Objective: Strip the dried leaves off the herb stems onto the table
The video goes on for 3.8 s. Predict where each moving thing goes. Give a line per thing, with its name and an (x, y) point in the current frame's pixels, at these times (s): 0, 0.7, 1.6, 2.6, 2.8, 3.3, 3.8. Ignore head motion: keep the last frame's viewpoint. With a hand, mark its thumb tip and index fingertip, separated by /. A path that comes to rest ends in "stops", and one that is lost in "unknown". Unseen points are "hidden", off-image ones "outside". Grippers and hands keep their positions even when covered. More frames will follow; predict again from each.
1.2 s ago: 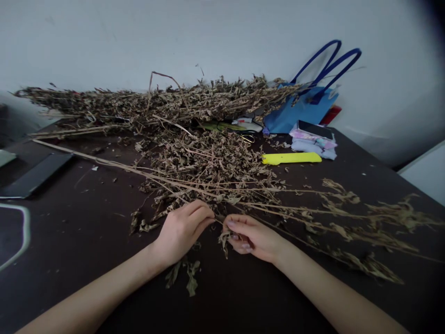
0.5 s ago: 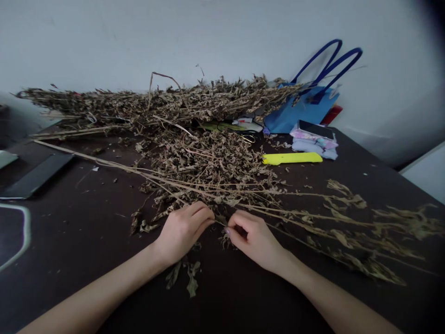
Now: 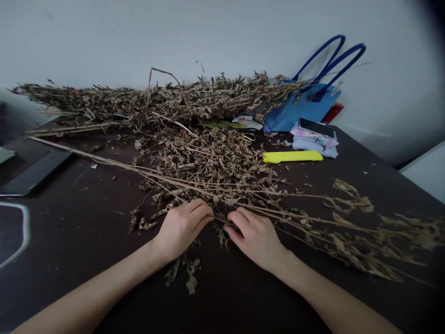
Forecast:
left hand: (211, 216)/(212, 217) (211, 217)/(214, 216) (212, 220)/(215, 221) (214, 223)/(216, 223) (215, 224)/(217, 225) (211, 218)/(214, 218) (211, 220)/(214, 221)
right hand: (229, 226)/(230, 224) (233, 224)/(230, 230) (228, 228)/(219, 224) (234, 227)/(220, 230) (235, 226)/(222, 231) (227, 230)/(219, 218) (235, 226)/(218, 223)

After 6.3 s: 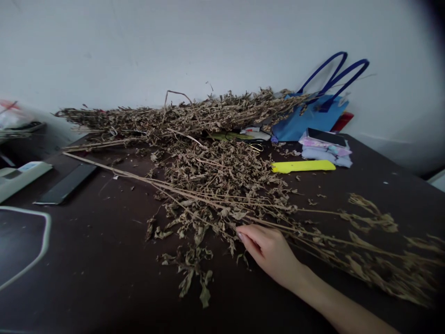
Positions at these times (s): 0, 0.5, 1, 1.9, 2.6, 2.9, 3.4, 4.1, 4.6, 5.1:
right hand: (244, 236)/(235, 235) (244, 236)/(236, 235) (244, 234)/(236, 235) (244, 234)/(235, 234) (252, 225)/(242, 223) (251, 228)/(241, 222) (247, 239)/(232, 224) (242, 240)/(236, 243) stops

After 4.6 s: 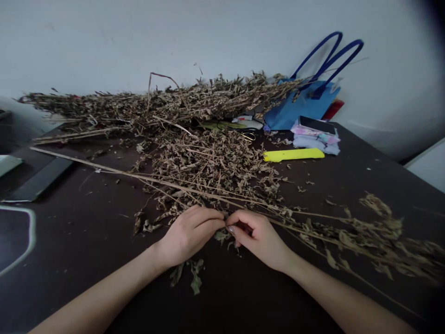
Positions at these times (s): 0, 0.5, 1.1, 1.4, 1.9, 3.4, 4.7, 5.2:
left hand: (215, 229)/(225, 226) (216, 228)/(226, 225) (217, 228)/(224, 228) (219, 228)/(223, 228) (219, 228)/(222, 226) (221, 231)/(224, 229) (221, 232)/(217, 232) (218, 229)/(222, 227)

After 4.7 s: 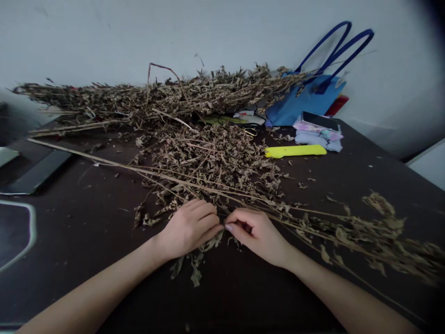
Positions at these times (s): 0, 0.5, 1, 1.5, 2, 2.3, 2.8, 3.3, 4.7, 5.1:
left hand: (221, 227)/(217, 226) (217, 223)/(222, 222) (216, 222)/(221, 223) (217, 222)/(221, 221) (213, 218)/(223, 212) (212, 215)/(221, 208) (221, 220)/(218, 217) (221, 221)/(218, 221) (207, 216)/(219, 209) (191, 188)/(198, 178)
right hand: (230, 227)/(228, 232) (229, 226)/(228, 229) (234, 226)/(231, 230) (234, 222)/(229, 227) (233, 221)/(224, 220) (233, 222)/(225, 223) (230, 224)/(222, 225) (233, 221)/(234, 231) (234, 219)/(230, 225) (235, 219)/(231, 224)

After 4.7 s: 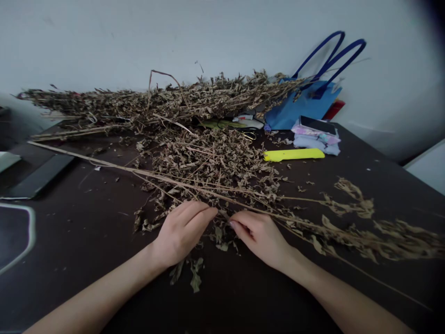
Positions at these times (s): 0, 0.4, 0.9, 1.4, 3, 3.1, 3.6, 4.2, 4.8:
long branched dried herb stem: (225, 196) (225, 195) (225, 197) (224, 182) (216, 170) (216, 169) (216, 170) (219, 173) (221, 189)
left hand: (207, 219)/(219, 212) (192, 191)/(198, 182) (192, 188)/(200, 178) (186, 185)/(195, 169) (180, 187)/(201, 171) (180, 186)/(201, 171) (181, 186)/(203, 172) (183, 183)/(191, 172) (201, 197)/(207, 183)

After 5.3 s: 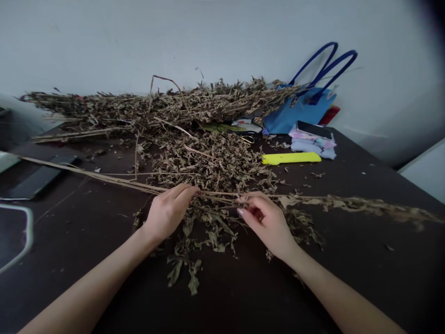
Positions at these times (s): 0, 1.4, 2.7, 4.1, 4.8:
long branched dried herb stem: (216, 196) (221, 199) (220, 199) (222, 202) (222, 202)
left hand: (190, 197)/(199, 190) (211, 220)/(212, 219) unknown

